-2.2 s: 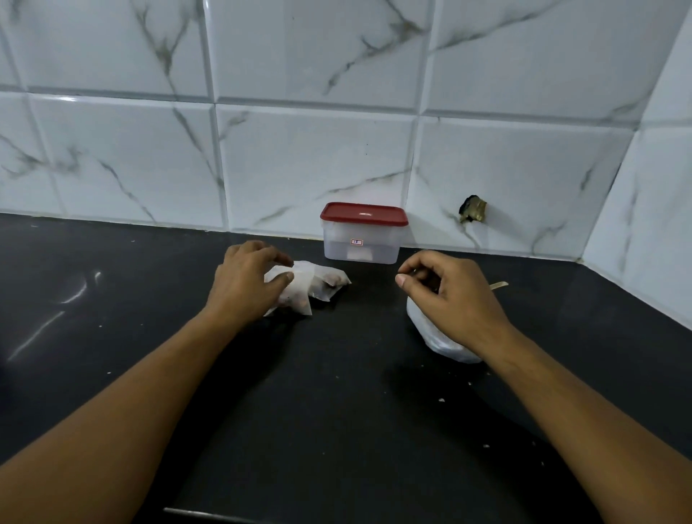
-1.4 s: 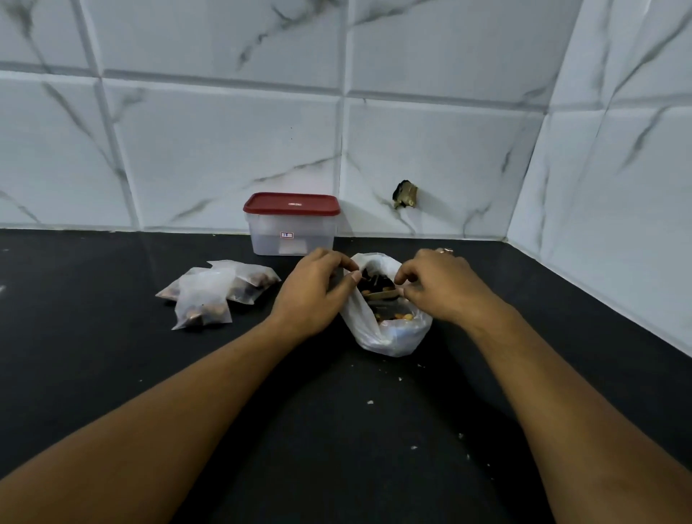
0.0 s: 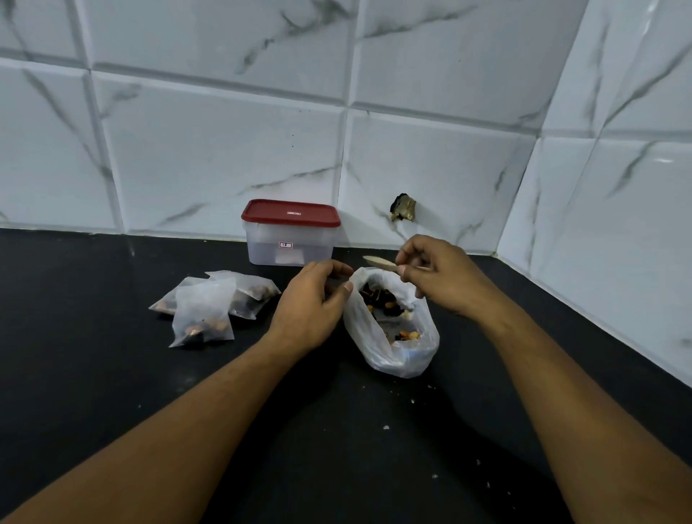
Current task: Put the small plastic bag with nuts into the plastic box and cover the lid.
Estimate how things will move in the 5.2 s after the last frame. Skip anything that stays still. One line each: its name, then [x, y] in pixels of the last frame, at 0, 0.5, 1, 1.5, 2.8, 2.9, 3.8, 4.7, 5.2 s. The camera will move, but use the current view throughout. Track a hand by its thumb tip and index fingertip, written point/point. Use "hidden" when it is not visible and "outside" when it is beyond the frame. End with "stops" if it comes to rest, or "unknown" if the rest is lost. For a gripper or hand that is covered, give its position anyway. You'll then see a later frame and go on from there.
large clear zip bag of nuts with blue seal: [391, 323] [391, 323] [391, 323] [391, 323] [391, 323] [391, 323] [368, 290] [366, 313] [373, 318]
small wooden spoon: [387, 265] [358, 240] [342, 251] [347, 256] [358, 257] stops
left hand: [348, 282]/[350, 267] [344, 279]/[339, 262] [336, 276]/[332, 258] [337, 278]/[334, 259] [349, 281]/[339, 287] [356, 287]/[345, 304] [344, 291]/[341, 281] [329, 268]/[334, 289] [335, 273]/[327, 286]
right hand: [401, 267]/[399, 264] [376, 242]/[369, 240] [355, 254]/[357, 253] [357, 262]/[353, 263] [409, 275]/[416, 283] [413, 295]/[419, 309] [394, 288]/[392, 280] [390, 304]/[382, 306] [372, 289]/[374, 287]

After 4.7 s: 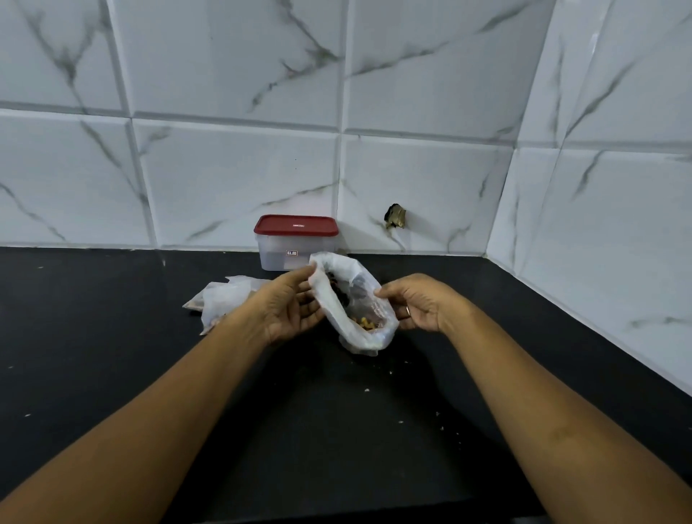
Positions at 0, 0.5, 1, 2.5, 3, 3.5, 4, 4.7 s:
large clear zip bag of nuts with blue seal: [355, 305] [360, 308] [356, 308] [338, 297] [339, 294] [338, 297] [335, 290] [343, 290]
left hand: [323, 268]/[328, 285] [328, 272]/[323, 283] [314, 287]/[314, 283] [295, 260]/[291, 265] [291, 261]/[289, 268] [266, 280]/[277, 271] [282, 251]/[294, 269] [295, 253]/[293, 261]
right hand: [375, 297]/[370, 299] [360, 285]/[362, 283] [362, 276]/[368, 266] [389, 286]/[392, 293] [391, 288]/[387, 282] [407, 283]/[399, 282] [394, 272]/[386, 275] [397, 278]/[400, 277]

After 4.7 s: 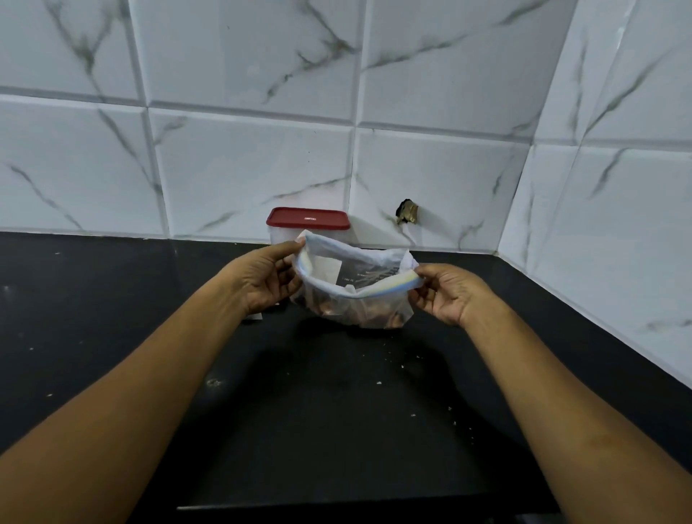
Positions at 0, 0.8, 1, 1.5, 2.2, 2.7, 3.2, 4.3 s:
large clear zip bag of nuts with blue seal: [355, 284] [350, 287] [354, 281] [358, 280] [352, 284] [351, 279] [353, 264] [350, 273]
left hand: [308, 246]/[306, 254] [296, 251]/[296, 256] [294, 236]/[310, 251] [312, 251]/[325, 249] [288, 254]/[290, 249] [292, 238]/[290, 244] [298, 228]/[307, 223] [307, 232]/[315, 232]
right hand: [409, 273]/[412, 273] [416, 260]/[413, 264] [421, 251]/[408, 258] [406, 251]/[401, 253] [413, 267]/[420, 257] [417, 254]/[415, 254] [416, 231]/[407, 230] [409, 253]/[389, 236]

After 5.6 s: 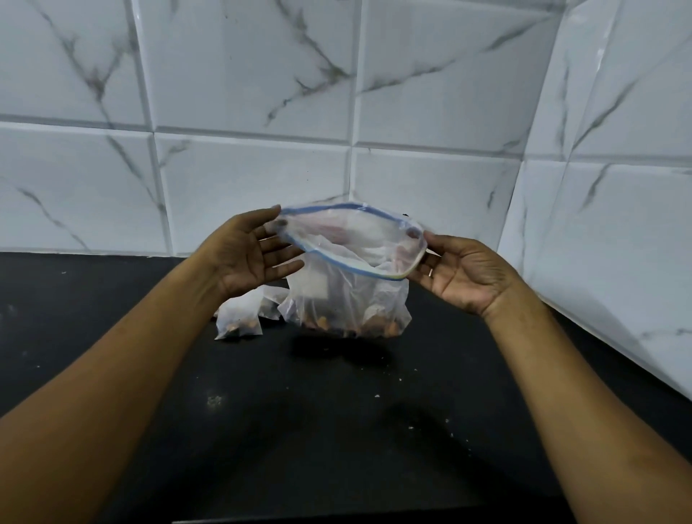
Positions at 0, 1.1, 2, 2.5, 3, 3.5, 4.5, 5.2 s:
large clear zip bag of nuts with blue seal: [348, 274] [347, 290] [347, 285] [348, 289] [346, 282] [348, 278] [347, 282] [352, 275]
left hand: [285, 214]/[291, 228] [283, 229]/[278, 233] [310, 217]/[319, 216] [279, 234]/[279, 226] [288, 217]/[290, 219] [302, 198]/[313, 214] [270, 213]/[271, 209] [289, 199]/[288, 187]
right hand: [417, 240]/[402, 236] [433, 240]/[428, 248] [406, 234]/[398, 222] [434, 252]/[435, 238] [423, 241]/[423, 240] [406, 228]/[403, 222] [450, 234]/[449, 227] [421, 226]/[435, 207]

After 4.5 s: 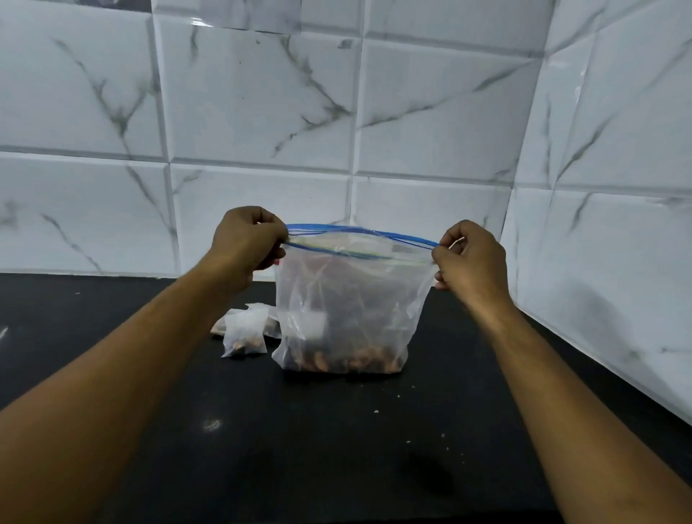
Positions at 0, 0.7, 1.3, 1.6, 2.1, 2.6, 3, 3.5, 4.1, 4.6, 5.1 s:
large clear zip bag of nuts with blue seal: [348, 301] [353, 295] [355, 296] [354, 294] [360, 288] [367, 304] [369, 304] [367, 306] [363, 306] stops
left hand: [278, 238]/[279, 234] [296, 225]/[295, 215] [273, 226]/[291, 214] [278, 239]/[296, 208] [289, 191]/[287, 200] [354, 229]/[342, 207] [399, 218]/[398, 211] [420, 211]/[426, 202] [419, 190]/[406, 202] [416, 175]/[419, 172] [412, 196]/[413, 198]
right hand: [443, 257]/[441, 250] [415, 250]/[429, 232] [448, 245]/[438, 235] [434, 262]/[433, 232] [439, 225]/[449, 212] [429, 226]/[432, 234] [440, 230]/[433, 236] [428, 227]/[421, 233] [421, 230]/[417, 233] [423, 228]/[422, 223] [426, 220]/[424, 230]

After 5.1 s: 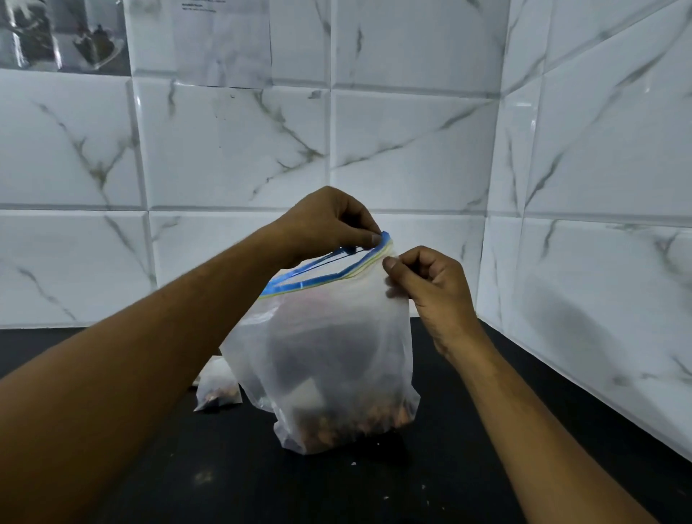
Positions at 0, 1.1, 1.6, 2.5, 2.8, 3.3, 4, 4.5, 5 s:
large clear zip bag of nuts with blue seal: [330, 348] [334, 350] [338, 350] [334, 335] [321, 324] [326, 334] [327, 337] [323, 339] [320, 338]
left hand: [374, 239]/[375, 241] [345, 255]/[358, 253] [320, 263]/[339, 264] [253, 245]/[258, 246] [254, 240]/[252, 236] [261, 249]/[248, 246] [278, 259]/[286, 243] [330, 273]/[337, 263] [327, 259]/[319, 255]
right hand: [390, 262]/[389, 271] [396, 257]/[395, 258] [396, 251]/[393, 252] [406, 256]/[410, 250] [394, 262]/[399, 255] [393, 260]/[396, 252] [399, 259]/[400, 248] [387, 256]/[390, 243] [388, 255]/[389, 243]

